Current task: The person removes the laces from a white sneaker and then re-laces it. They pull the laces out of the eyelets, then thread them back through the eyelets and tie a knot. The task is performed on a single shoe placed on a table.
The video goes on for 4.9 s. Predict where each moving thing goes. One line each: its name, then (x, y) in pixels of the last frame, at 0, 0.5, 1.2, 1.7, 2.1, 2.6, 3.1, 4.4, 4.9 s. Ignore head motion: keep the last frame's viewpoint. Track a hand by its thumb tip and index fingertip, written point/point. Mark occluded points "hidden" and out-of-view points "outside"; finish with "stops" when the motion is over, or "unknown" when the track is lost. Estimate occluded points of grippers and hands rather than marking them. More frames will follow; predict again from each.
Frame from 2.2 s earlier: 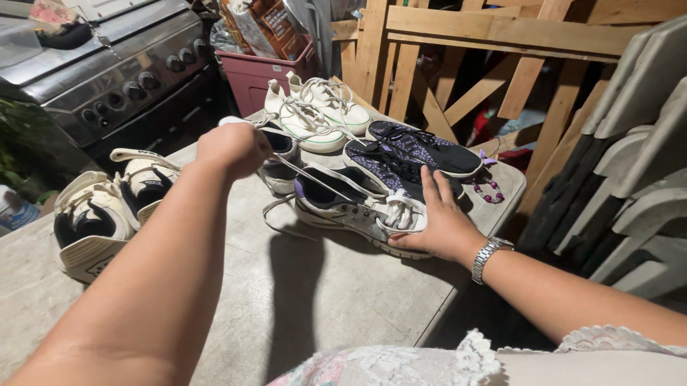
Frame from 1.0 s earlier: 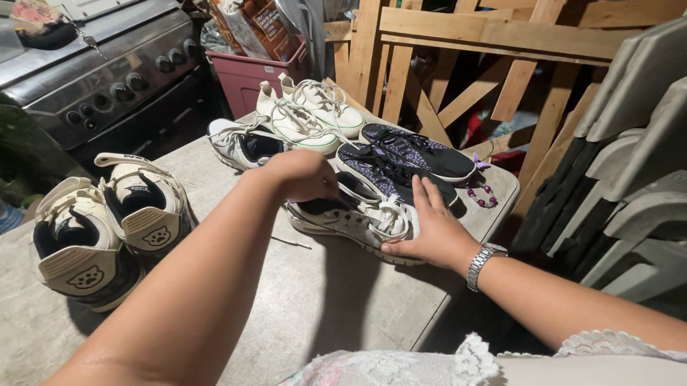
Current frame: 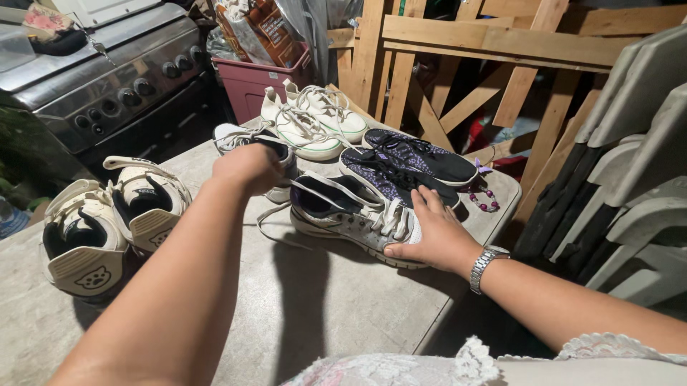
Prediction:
white sneaker with black and purple trim: (360, 220) (360, 225) (373, 229) (373, 229) (373, 229) (373, 229) (373, 229) (358, 229) (356, 234)
white shoelace: (370, 208) (373, 211) (392, 206) (411, 197) (396, 178) (391, 206) (376, 204) (390, 217) (380, 225)
left hand: (281, 178)/(277, 173) (317, 186)/(319, 181) (356, 162)/(341, 163) (393, 171)/(384, 160) (350, 167)/(338, 176) (377, 184)/(364, 182) (368, 212)/(371, 191) (368, 212)/(357, 213) (362, 220)/(356, 214)
right hand: (388, 255)/(418, 190) (396, 242)/(399, 188) (404, 177)/(396, 181) (406, 148)/(391, 155) (438, 162)/(435, 177) (396, 188)/(382, 189) (380, 215)/(376, 211) (376, 241)/(382, 255) (364, 246)/(377, 234)

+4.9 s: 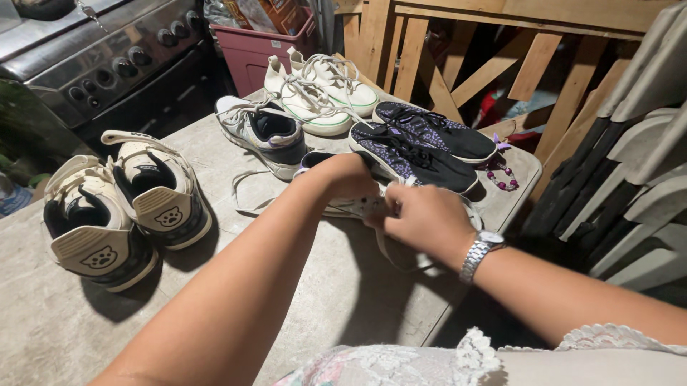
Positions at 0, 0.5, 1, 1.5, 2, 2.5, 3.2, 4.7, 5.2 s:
white sneaker with black and purple trim: (367, 207) (380, 202) (373, 194) (372, 195) (379, 199) (380, 202) (374, 193) stops
white shoelace: (392, 198) (390, 192) (375, 182) (376, 186) (398, 187) (395, 182) (382, 183) (390, 185) (391, 184)
left hand: (372, 193)/(365, 187) (369, 171)/(361, 175) (327, 134)/(326, 145) (312, 137)/(312, 143) (341, 121)/(345, 133) (363, 184)/(362, 181) (311, 145)/(309, 149) (358, 175)/(349, 173) (351, 163)/(344, 165)
right hand: (375, 220)/(388, 207) (387, 237)/(404, 165) (387, 234)/(396, 173) (411, 225)/(405, 200) (447, 195)/(450, 200) (405, 160)/(405, 138) (396, 228)/(415, 157) stops

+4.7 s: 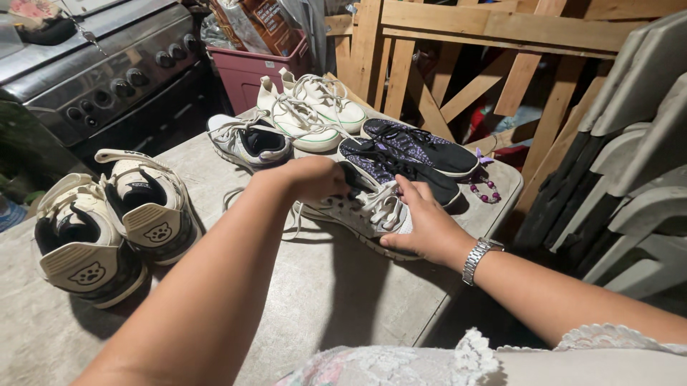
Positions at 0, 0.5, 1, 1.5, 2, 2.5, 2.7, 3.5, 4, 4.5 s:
white sneaker with black and purple trim: (365, 212) (365, 209) (360, 211) (357, 212) (339, 228) (278, 229) (264, 224) (216, 180) (230, 176) (230, 168)
left hand: (347, 192)/(338, 191) (340, 181)/(333, 183) (340, 187)/(337, 185) (332, 216)/(336, 194) (301, 233)/(306, 212) (238, 226)/(235, 203) (217, 210)/(221, 192) (266, 202)/(211, 172) (252, 187)/(209, 151) (293, 218)/(260, 154)
right hand: (383, 245)/(400, 175) (383, 243)/(399, 175) (376, 225)/(373, 198) (375, 250)/(371, 180) (353, 272)/(356, 191) (327, 289)/(314, 207) (309, 280)/(302, 207) (266, 240)/(266, 194) (292, 178)/(280, 159) (300, 166)/(279, 138)

